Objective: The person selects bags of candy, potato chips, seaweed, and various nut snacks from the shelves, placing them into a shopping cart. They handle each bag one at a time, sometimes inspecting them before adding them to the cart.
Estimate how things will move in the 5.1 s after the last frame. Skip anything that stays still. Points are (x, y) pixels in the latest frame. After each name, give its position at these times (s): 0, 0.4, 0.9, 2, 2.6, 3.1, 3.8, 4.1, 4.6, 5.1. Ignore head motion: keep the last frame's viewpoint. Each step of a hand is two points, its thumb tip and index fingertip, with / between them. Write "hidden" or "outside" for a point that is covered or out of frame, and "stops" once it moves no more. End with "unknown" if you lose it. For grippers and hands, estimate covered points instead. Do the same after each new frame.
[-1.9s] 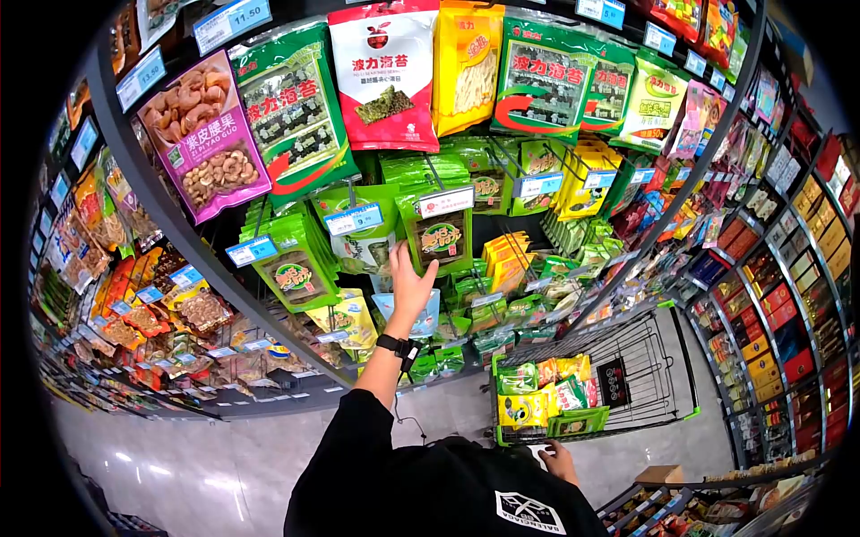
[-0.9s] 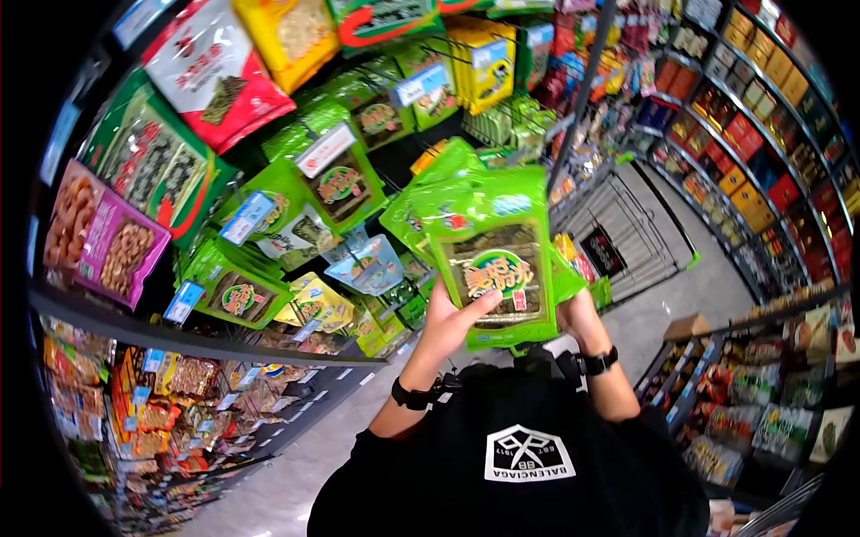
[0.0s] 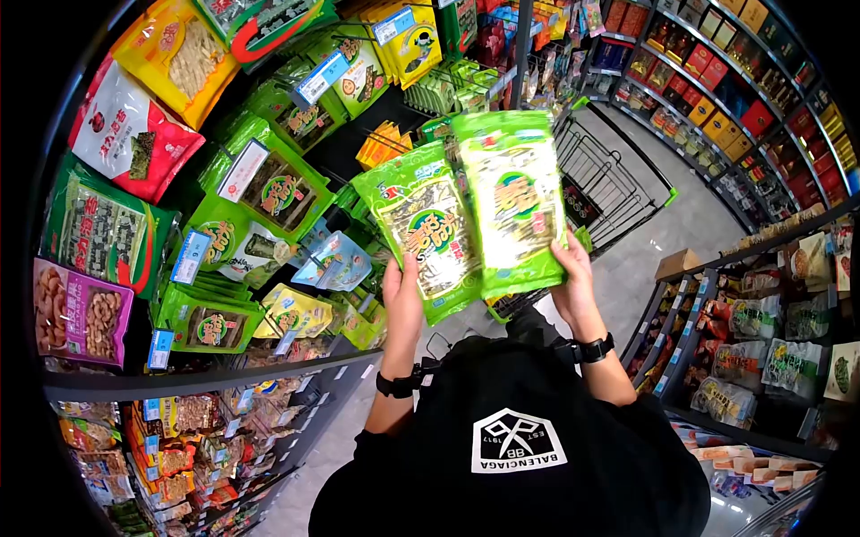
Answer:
pair of green seaweed packs: (470, 217) (468, 235) (528, 271) (545, 263) (519, 310) stops
green and white seaweed roll bag: (239, 250) (239, 250) (239, 250) (239, 250) (239, 250) (239, 250) (239, 250) (238, 243) (233, 290) (372, 364)
left hand: (408, 251)/(416, 239) (447, 256)/(447, 242) (503, 288)/(497, 269) (496, 312)/(487, 308) (465, 405)/(455, 400) (472, 436)/(461, 432) (304, 324)/(293, 304) (268, 274)/(266, 269) (287, 316)/(285, 306) (390, 417)/(377, 375)
right hand: (555, 237)/(544, 219) (506, 267)/(507, 253) (543, 272)/(560, 233) (557, 266)/(557, 261) (544, 312)/(541, 290) (534, 344)/(529, 322) (518, 366)/(519, 361) (527, 399)/(530, 390) (523, 367)/(525, 358) (434, 360)/(427, 327)

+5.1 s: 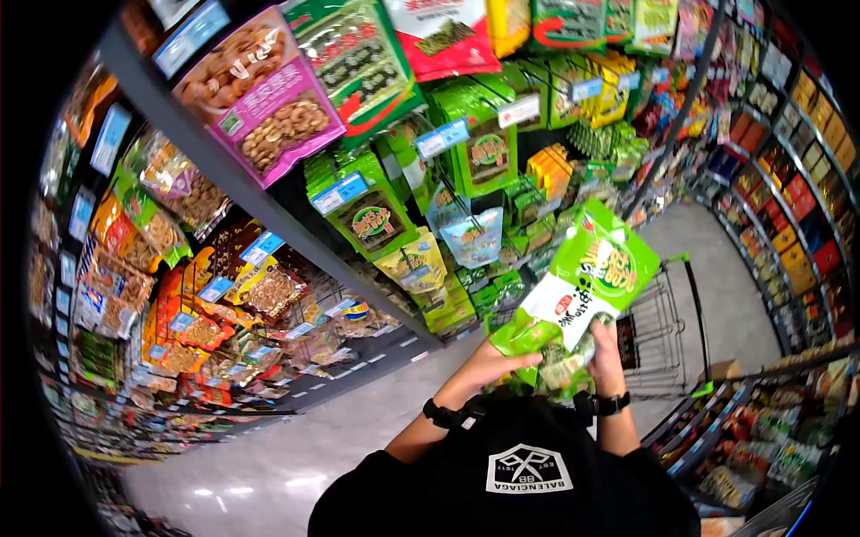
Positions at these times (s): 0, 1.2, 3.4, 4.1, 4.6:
green and white seaweed roll bag: (578, 289) (585, 327) hidden (571, 329) (571, 329)
green seaweed pack with window: (368, 219) (368, 219) (381, 203) (455, 255) (517, 351)
left hand: (537, 357)/(535, 319) (453, 362)/(444, 358) (380, 228)/(346, 223) (446, 272)/(427, 248) (519, 359)/(511, 334)
right hand: (594, 319)/(588, 297) (592, 347)/(590, 352) (529, 345)/(531, 346) (584, 349)/(582, 345) (548, 354)/(545, 341)

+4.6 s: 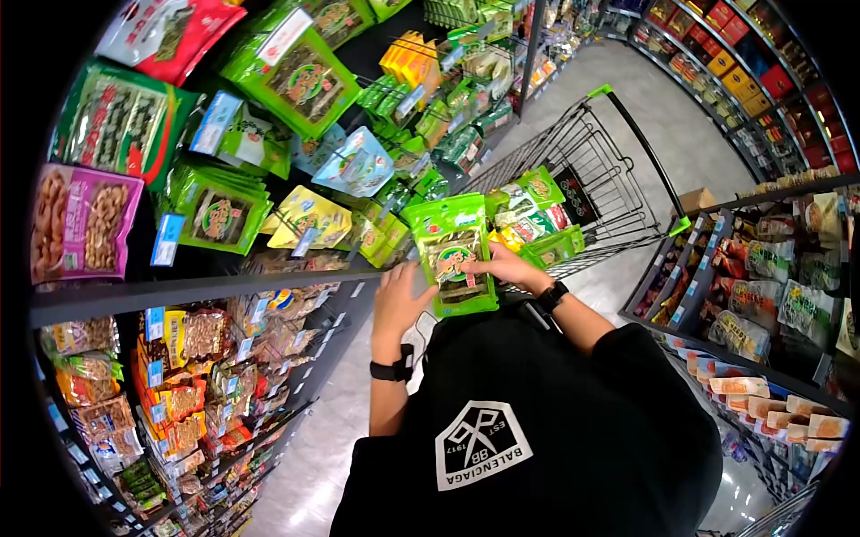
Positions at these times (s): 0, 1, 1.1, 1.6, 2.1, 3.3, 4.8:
shopping cart with green corners: (571, 195) (551, 204) (549, 204) (532, 229) (515, 261) (492, 320) (502, 311)
green seaweed pack with window: (454, 256) (498, 316) stops
brown and yellow peanut bag: (193, 336) (193, 336) (193, 336) (193, 336) (193, 336) (194, 330) (367, 399)
left hand: (434, 284)/(415, 259) (428, 353)/(414, 343) (420, 351)/(407, 340) (351, 370)/(344, 355) (329, 392)/(323, 377) (200, 344)/(184, 338) (373, 417)/(355, 391)
right hand: (466, 264)/(460, 248) (514, 298)/(514, 293) (512, 299)/(512, 294) (502, 318)/(507, 307) (474, 353)/(494, 339) (494, 381)/(494, 379) (374, 417)/(374, 387)

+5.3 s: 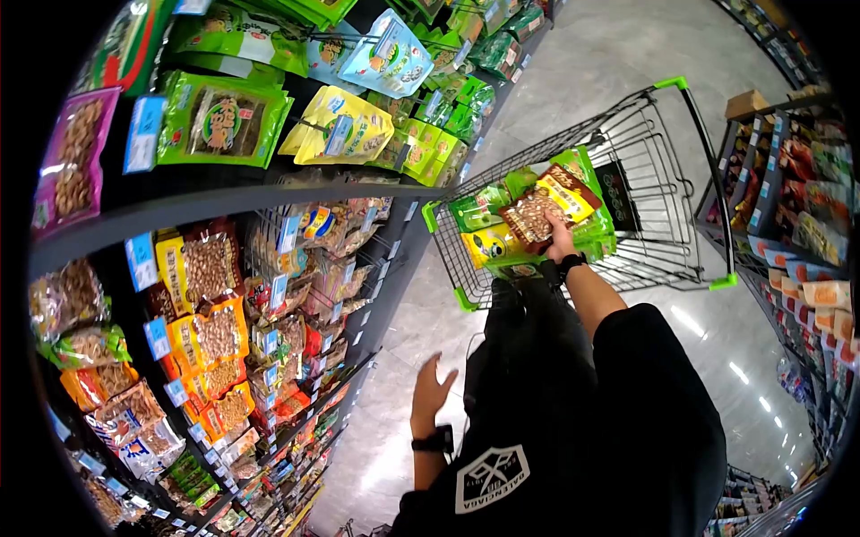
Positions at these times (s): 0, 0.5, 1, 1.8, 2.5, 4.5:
shopping cart with green corners: (585, 204) (585, 204) (565, 217) (498, 306) (482, 316) (570, 216)
brown and yellow peanut bag: (550, 208) (540, 189) stops
orange five-spice peanut bag: (210, 336) (210, 336) (210, 336) (210, 336) (203, 352) (565, 229)
left hand: (455, 369)/(439, 351) (463, 393)/(454, 389) (445, 385)/(440, 386) (239, 344)/(224, 315) (223, 367)/(207, 372) (386, 392)/(372, 372)
right hand: (546, 208)/(544, 205) (548, 207)/(549, 209) (537, 240)/(535, 239) (435, 328)/(437, 314) (434, 344)/(439, 328) (530, 252)/(537, 240)

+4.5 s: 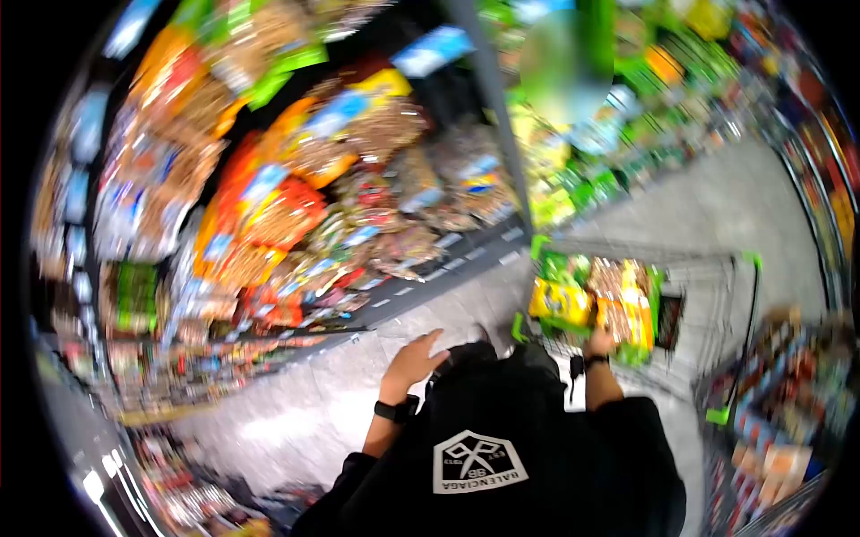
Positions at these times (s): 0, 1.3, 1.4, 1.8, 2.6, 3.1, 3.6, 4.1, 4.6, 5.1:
pair of red peanut bags: (285, 215) (272, 213) (278, 219) (284, 259) (326, 280) (415, 281) (485, 285) (580, 289) (589, 276) (576, 293)
left hand: (446, 351)/(440, 327) (260, 249)/(252, 235) (260, 249)/(257, 238) (266, 285)/(266, 274) (278, 301)/(291, 284) (353, 296)/(365, 276) (472, 315)/(463, 280) (494, 338)/(491, 310) (468, 340)/(467, 324) (439, 351)/(438, 334)
right hand: (590, 322)/(599, 317) (267, 229)/(278, 202) (268, 225)/(277, 204) (264, 267)/(274, 251) (352, 299)/(365, 282) (491, 295)/(492, 270) (525, 290)/(538, 263) (594, 293)/(597, 290) (590, 292)/(595, 294) (535, 356)/(539, 341)

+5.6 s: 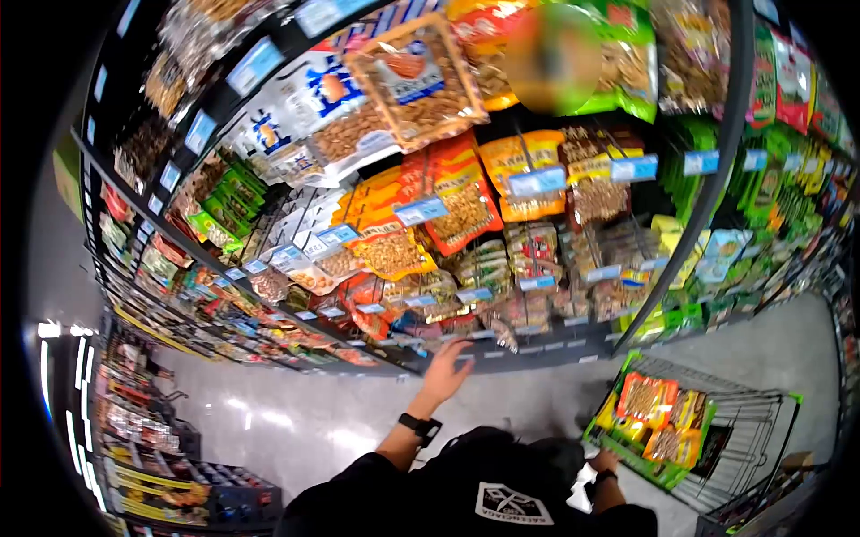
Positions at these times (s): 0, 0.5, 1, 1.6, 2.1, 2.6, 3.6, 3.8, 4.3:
shopping cart with green corners: (692, 436) (660, 452) (645, 462) (626, 472) (633, 475) stops
pair of yellow peanut bags: (391, 251) (391, 251) (385, 257) (376, 266) (423, 391) (461, 429) (501, 480) (505, 489) (500, 496)
left hand: (472, 361)/(470, 342) (360, 266)/(350, 252) unknown
right hand: (581, 455)/(604, 440) (543, 471)/(548, 465) unknown

